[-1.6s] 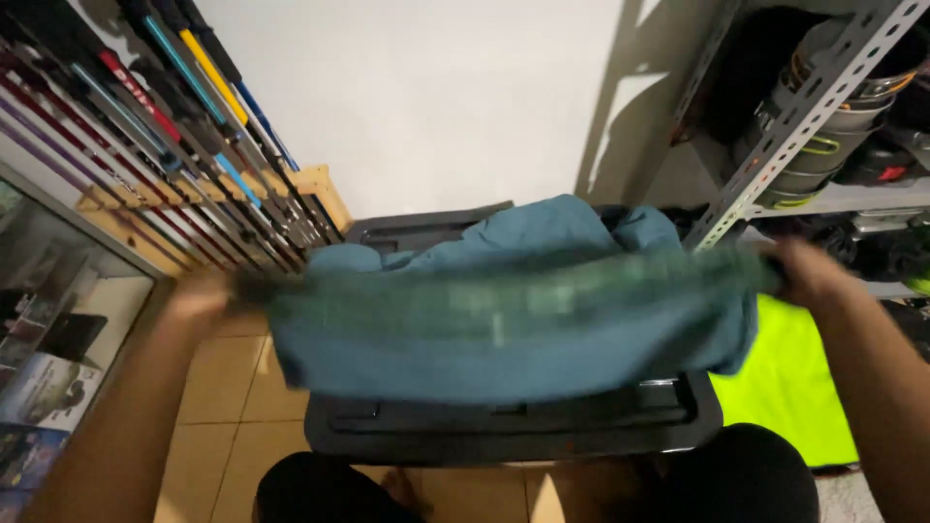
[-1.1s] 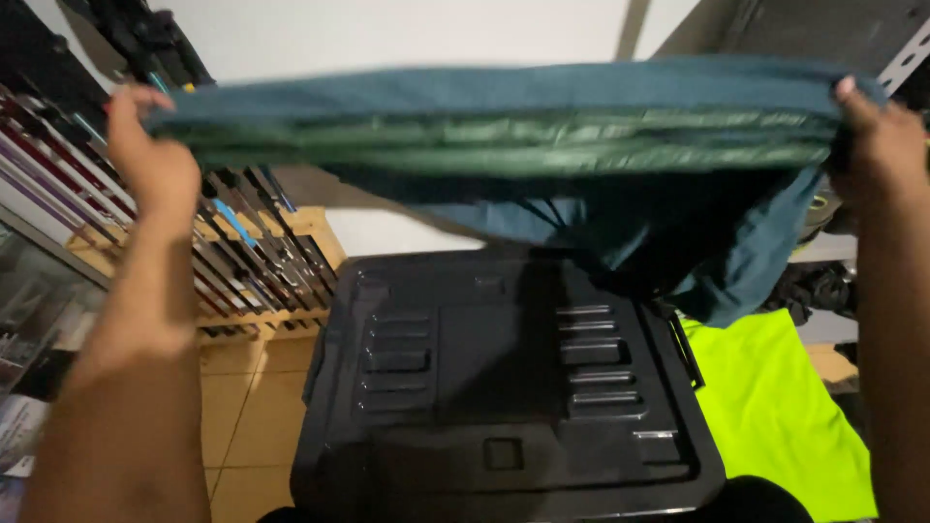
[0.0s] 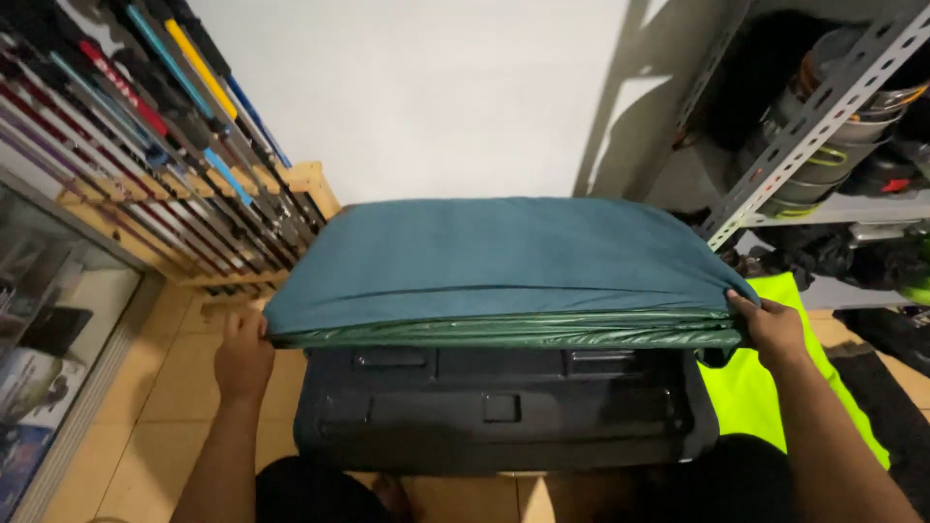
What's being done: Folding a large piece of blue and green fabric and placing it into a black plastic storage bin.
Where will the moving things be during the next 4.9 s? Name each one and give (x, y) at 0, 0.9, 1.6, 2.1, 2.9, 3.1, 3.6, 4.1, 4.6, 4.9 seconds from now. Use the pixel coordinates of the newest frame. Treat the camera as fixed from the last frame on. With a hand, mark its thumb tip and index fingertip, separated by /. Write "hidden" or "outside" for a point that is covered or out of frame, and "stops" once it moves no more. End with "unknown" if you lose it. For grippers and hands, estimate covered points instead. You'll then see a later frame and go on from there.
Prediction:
blue and green fabric: (509, 269) (587, 244) (478, 303) (483, 313) (494, 309) (499, 312) (487, 312) stops
left hand: (254, 346)/(259, 342) (312, 336)/(315, 325) (217, 372)/(216, 355) (243, 408)/(240, 391) (259, 406)/(255, 385) (260, 405)/(250, 388) (246, 415)/(243, 392) (248, 412)/(241, 393) (235, 420)/(228, 406) (231, 419)/(219, 408)
right hand: (725, 294)/(737, 311) (870, 161)/(897, 193) (685, 369)/(678, 368) (733, 329)/(716, 316) (728, 336)/(723, 362) (689, 332)/(710, 352) (705, 344)/(706, 338) (692, 371)/(702, 372) (705, 421)/(705, 404) (734, 422)/(732, 419)

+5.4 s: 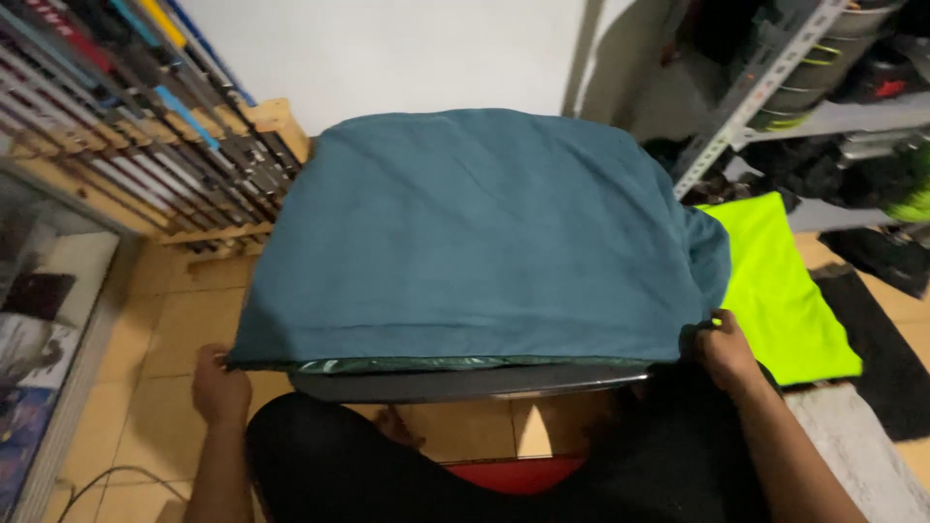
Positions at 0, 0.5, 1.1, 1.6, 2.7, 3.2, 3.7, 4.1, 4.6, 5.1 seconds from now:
blue and green fabric: (477, 241) (485, 244) (495, 238) (484, 241) (515, 100) (503, 266) (526, 314) (499, 278) (444, 254) (431, 250)
left hand: (232, 368)/(228, 352) (465, 308)/(464, 292) (320, 314)/(273, 290) (270, 306)/(255, 318) (186, 118)/(154, 152) (276, 373)/(265, 389) (244, 456)/(224, 442) (334, 284)/(301, 283) (338, 276)/(334, 243) (315, 258)/(306, 275)
right hand: (705, 350)/(701, 340) (520, 309)/(518, 278) (615, 311)/(621, 275) (675, 300)/(700, 315) (805, 46)/(824, 42) (747, 317)/(774, 303) unknown

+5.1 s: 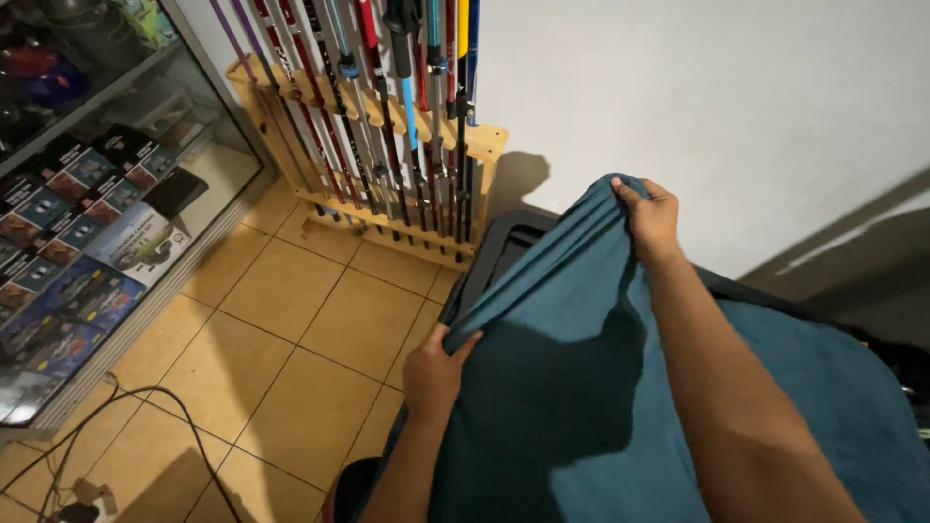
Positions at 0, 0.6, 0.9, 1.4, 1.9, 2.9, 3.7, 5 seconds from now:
blue and green fabric: (618, 392) (659, 421) (671, 434) (729, 442) (697, 429) (695, 381) (677, 396) (701, 476)
left hand: (485, 338)/(460, 343) (506, 319)/(527, 290) (545, 250)/(587, 206) (520, 265)/(510, 261) (570, 311)/(576, 273) (584, 282)/(589, 246) (540, 309)/(521, 272) outside/(456, 499)
right hand: (613, 184)/(618, 188) (779, 322)/(781, 296) (797, 383)/(805, 366) outside (827, 424)/(834, 343) (758, 342)/(777, 315) (906, 434)/(927, 430) outside

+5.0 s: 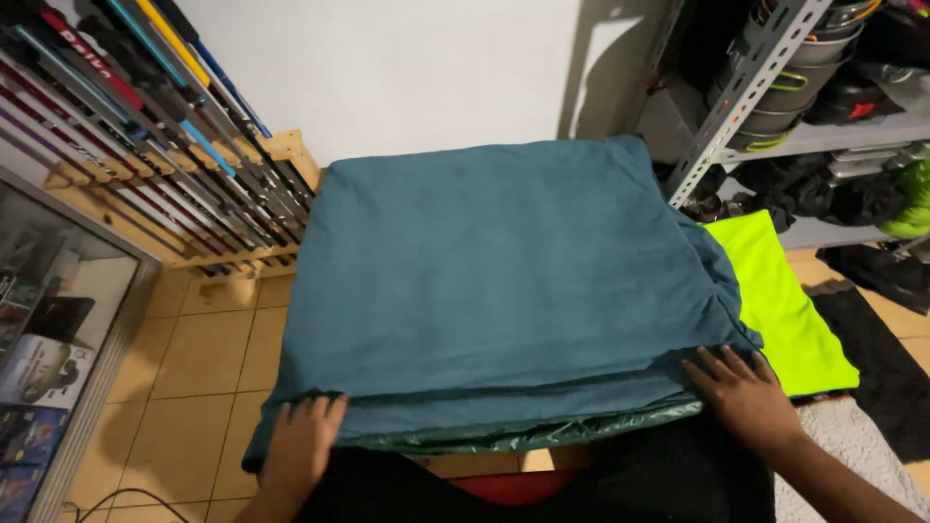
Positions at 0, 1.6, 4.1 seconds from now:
blue and green fabric: (501, 291) (519, 336) (505, 353)
left hand: (315, 426)/(345, 395) (359, 405)/(362, 427) (304, 519)/(298, 484)
right hand: (714, 399)/(684, 363) (781, 355)/(789, 378) outside/(703, 482)

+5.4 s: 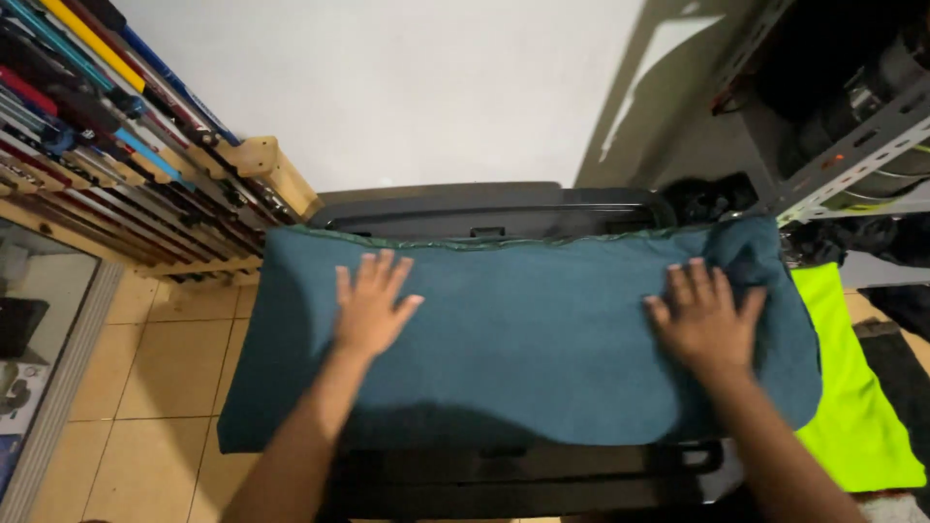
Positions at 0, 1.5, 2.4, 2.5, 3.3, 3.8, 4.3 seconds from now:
blue and green fabric: (523, 341) (513, 344) (516, 378) (510, 378) (510, 376) (499, 374) (501, 386)
left hand: (418, 298)/(408, 260) (279, 298)/(262, 316) (371, 298)/(358, 275) (351, 292)/(338, 275) (447, 299)/(449, 279) (326, 340)/(304, 308) (318, 427)/(286, 393)
right hand: (658, 299)/(675, 268) (757, 276)/(761, 313) (660, 270)/(669, 253) (671, 272)/(679, 253) (551, 301)/(556, 280) (695, 322)/(702, 287) (740, 386)/(771, 355)

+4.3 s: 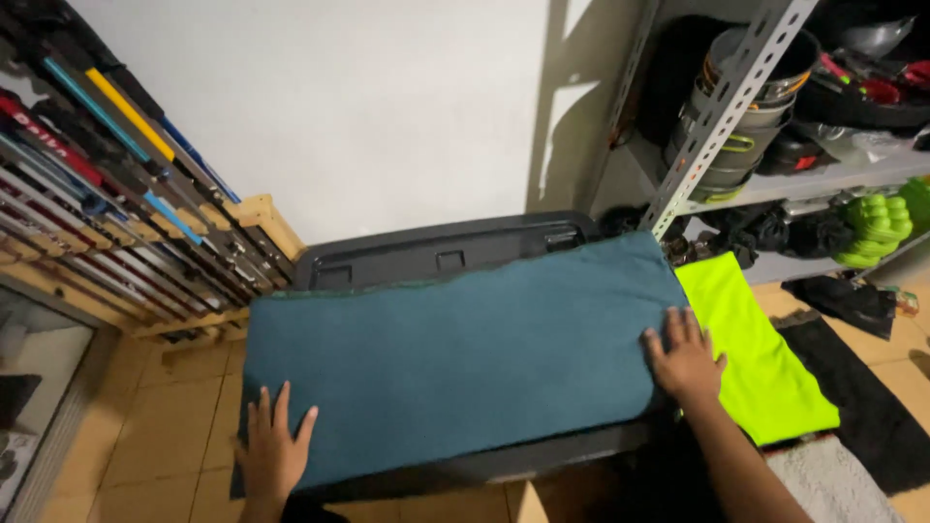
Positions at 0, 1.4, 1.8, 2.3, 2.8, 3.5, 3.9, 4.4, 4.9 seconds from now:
blue and green fabric: (465, 356) (491, 351) (539, 351) (481, 364) (405, 376) (389, 371) (394, 377) stops
left hand: (315, 409)/(287, 386) (321, 415)/(301, 391) (411, 412)/(401, 381) (378, 404)/(382, 385) (287, 392)/(301, 396) (287, 352)/(290, 345) (287, 378)/(262, 342) (343, 333)/(315, 311) (340, 332)/(317, 311)
right hand: (646, 331)/(669, 309) (694, 337)/(719, 362) (761, 350)/(804, 342) (589, 317)/(594, 264) (414, 420)/(410, 379) (440, 441)/(434, 392) (434, 446)/(429, 405) (408, 338)/(419, 302) (413, 339)/(425, 302)

